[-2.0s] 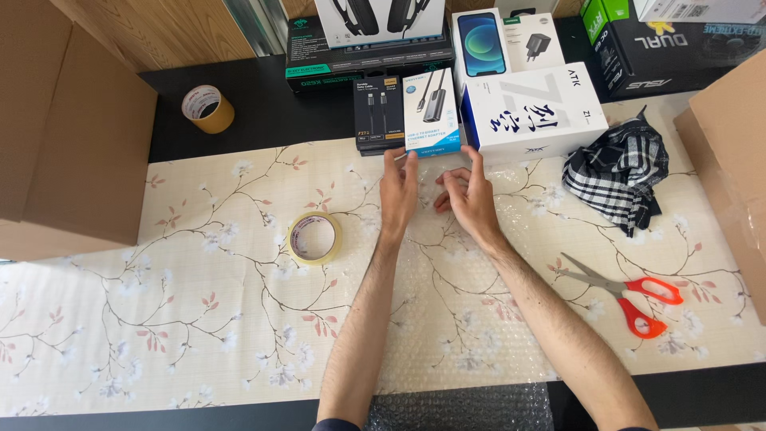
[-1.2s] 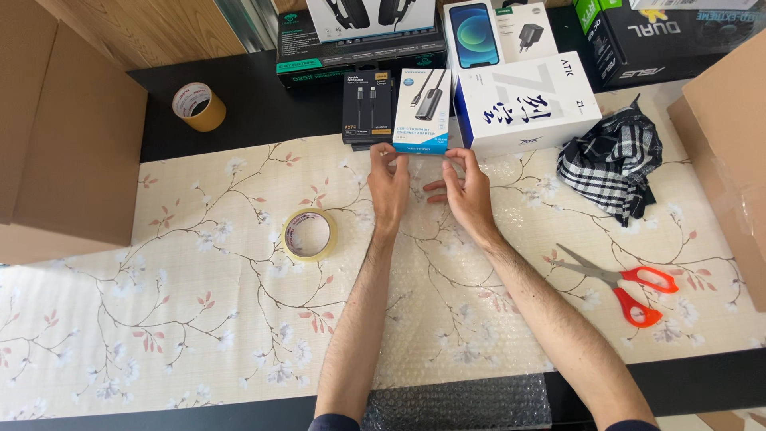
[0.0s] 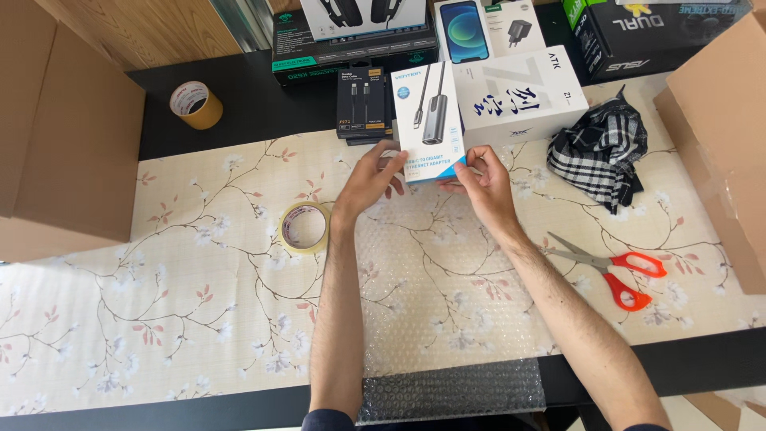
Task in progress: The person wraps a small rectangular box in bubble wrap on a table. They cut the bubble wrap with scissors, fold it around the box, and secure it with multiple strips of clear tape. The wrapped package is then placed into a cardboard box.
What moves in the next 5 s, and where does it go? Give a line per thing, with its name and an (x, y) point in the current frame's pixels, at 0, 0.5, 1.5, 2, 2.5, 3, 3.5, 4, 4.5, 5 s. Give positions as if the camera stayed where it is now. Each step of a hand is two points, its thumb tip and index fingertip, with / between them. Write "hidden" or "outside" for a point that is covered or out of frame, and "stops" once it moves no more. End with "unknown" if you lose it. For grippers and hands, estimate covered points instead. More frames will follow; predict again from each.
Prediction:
white and blue Ethernet adapter box: (429, 122) (433, 181) (436, 229) (433, 229) (436, 233) (435, 233) (436, 234) (438, 236) (427, 248) (427, 248)
left hand: (408, 154)/(407, 148) (408, 208)/(408, 204) (412, 244)/(400, 256) (407, 241)/(397, 254) (412, 248)/(396, 264) (413, 250)/(395, 266) (414, 248)/(392, 261) (424, 256)/(408, 212) (399, 242)/(393, 211) (381, 253)/(370, 219)
right hand: (458, 163)/(467, 161) (451, 232)/(461, 225) (458, 276)/(472, 274) (455, 273)/(476, 273) (461, 271)/(482, 277) (460, 264)/(478, 273) (460, 265)/(468, 257) (460, 291)/(458, 246) (463, 285)/(461, 247) (467, 246)/(464, 212)

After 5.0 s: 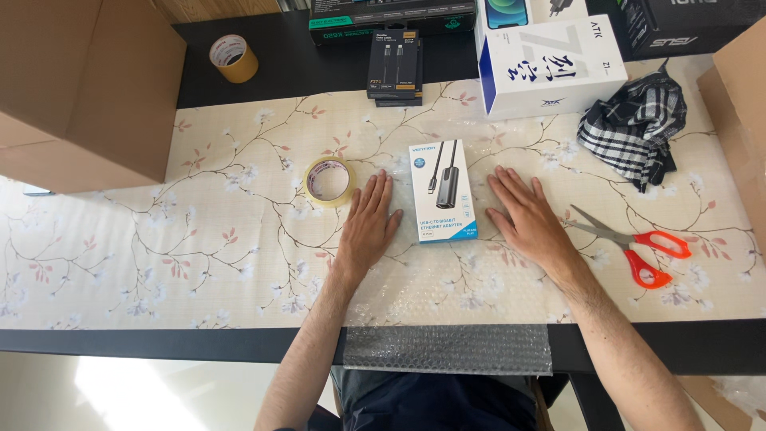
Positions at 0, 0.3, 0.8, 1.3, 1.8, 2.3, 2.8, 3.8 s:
roll of clear tape: (329, 181) (329, 181) (329, 181) (326, 177) (402, 194) (433, 214) (436, 216) (339, 176)
left hand: (400, 212)/(392, 179) (398, 208)/(389, 175) (357, 197)/(348, 184) (352, 183)/(344, 187) (400, 224)/(405, 213) (426, 251)/(433, 239) (430, 252)/(437, 240) (355, 192)/(353, 184)
right hand: (486, 210)/(486, 177) (485, 208)/(487, 176) (524, 223)/(493, 215) (501, 254)/(494, 230) (502, 233)/(489, 209) (483, 218)/(475, 181) (464, 214)/(459, 200) (514, 194)/(506, 178)

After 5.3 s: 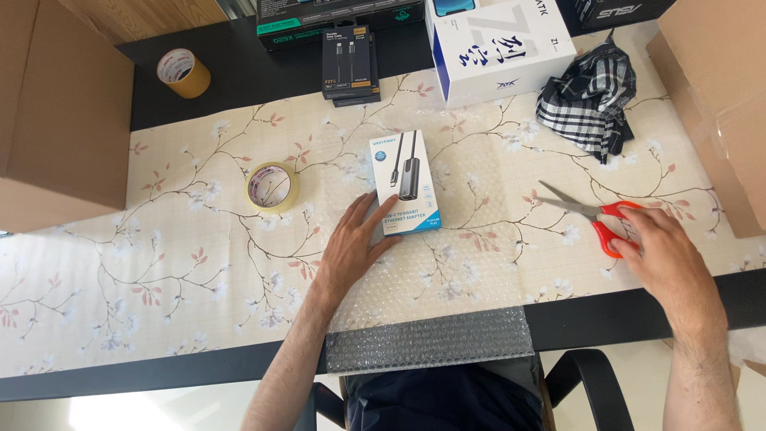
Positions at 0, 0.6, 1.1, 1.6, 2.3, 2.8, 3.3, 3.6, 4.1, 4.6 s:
red-handled scissors: (596, 213) (590, 245) (583, 269) (586, 271) (564, 263) (556, 259) (547, 259) (533, 259) (513, 261) (506, 263)
left hand: (399, 237)/(393, 196) (457, 292)/(448, 278) (522, 296)/(496, 291) (506, 279)/(497, 290) (513, 278)/(497, 295) stops
right hand: (616, 242)/(622, 210) (616, 274)/(605, 252) (607, 301)/(590, 284) (606, 291)/(612, 289) (588, 279)/(591, 279) (582, 275)/(584, 273) (571, 274)/(576, 274) (560, 275)/(567, 270) (539, 276)/(548, 273) (528, 277)/(538, 276)

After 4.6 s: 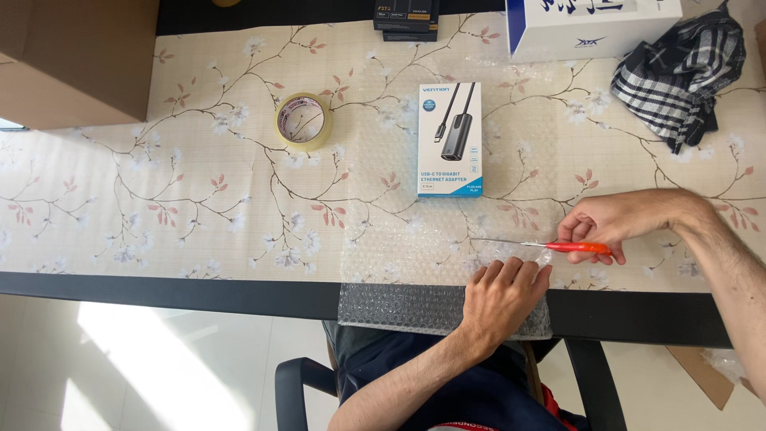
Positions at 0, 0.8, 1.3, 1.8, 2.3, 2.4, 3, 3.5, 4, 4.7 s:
red-handled scissors: (545, 245) (519, 244) (508, 243) (487, 244) (467, 241) (464, 241) (448, 241) (434, 242) (436, 245) (414, 241)
bubble wrap sheet: (448, 210) (448, 210) (450, 211) (448, 212) (446, 211) (446, 212) (442, 211) (439, 212) (439, 213) (420, 211)
left hand: (549, 264)/(528, 281) (554, 272)/(529, 276) (455, 268)/(443, 253) (460, 272)/(441, 251) (459, 270)/(441, 251) (459, 270)/(441, 252) (459, 271)/(440, 251) (460, 272)/(441, 252) stops
right hand: (565, 264)/(576, 264) (539, 260)/(556, 261) (530, 252)/(540, 260) (509, 256)/(519, 259) (484, 259)/(498, 255) (481, 257)/(494, 256) (465, 259)/(479, 258) (450, 259)/(467, 258) (452, 263)/(468, 260) (430, 253)/(442, 253)

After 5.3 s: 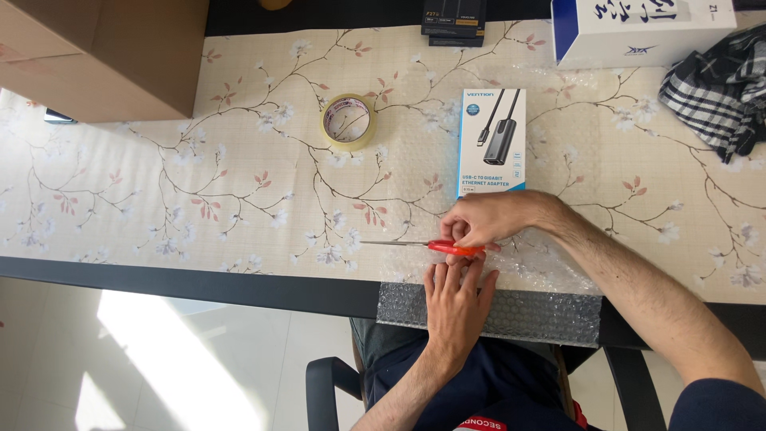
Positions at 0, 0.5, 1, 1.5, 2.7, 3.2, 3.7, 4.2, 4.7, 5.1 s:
red-handled scissors: (429, 244) (661, 197) (687, 220) (679, 216) stops
bubble wrap sheet: (440, 198) (561, 127) (561, 127) (561, 127) (561, 127) (561, 127) (561, 127) (561, 127) (559, 137) (552, 131)
left hand: (495, 271)/(480, 254) (491, 277)/(486, 256) (488, 271)/(485, 260) (502, 186)/(484, 138) (473, 166)/(466, 148) (496, 193)/(484, 143) (498, 203)/(487, 149) (496, 212)/(490, 159) (491, 196)/(490, 161) (489, 194)/(489, 160)
right hand: (449, 259)/(463, 254) (659, 229)/(689, 210) (699, 251)/(700, 254) (590, 239)/(597, 199) (520, 204)/(517, 170) (527, 191)/(522, 149) (606, 154)/(600, 138) (573, 163)/(605, 139) (578, 161)/(635, 106) (593, 142)/(595, 95)

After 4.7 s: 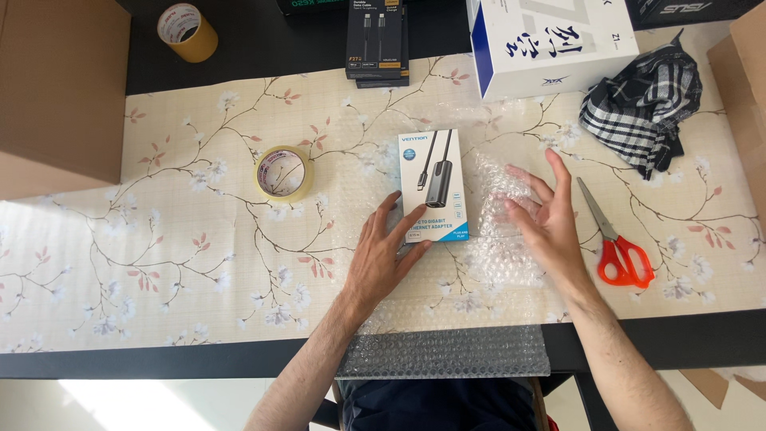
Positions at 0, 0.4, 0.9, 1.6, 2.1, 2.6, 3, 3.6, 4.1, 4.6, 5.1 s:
bubble wrap sheet: (476, 194) (465, 195) (445, 193) (428, 195) (422, 193) (416, 192) (413, 194) (402, 198) (410, 194) (433, 193) (436, 189)
left hand: (429, 243)/(425, 208) (427, 242)/(424, 207) (427, 244)/(413, 200) (435, 245)/(422, 202) (432, 245)/(422, 204) (426, 243)/(427, 205) (430, 250)/(423, 205) (359, 212)/(333, 199) (372, 194)/(357, 161) (426, 175)/(421, 152) (442, 184)/(433, 146)
right hand: (503, 207)/(547, 150) (507, 199)/(511, 142) (469, 206)/(457, 163) (447, 199)/(428, 165) (413, 184)/(407, 150) (409, 189)/(403, 146) (421, 194)/(402, 155) (432, 227)/(422, 197) (435, 232)/(420, 196) (454, 212)/(430, 191) (448, 217)/(440, 177)

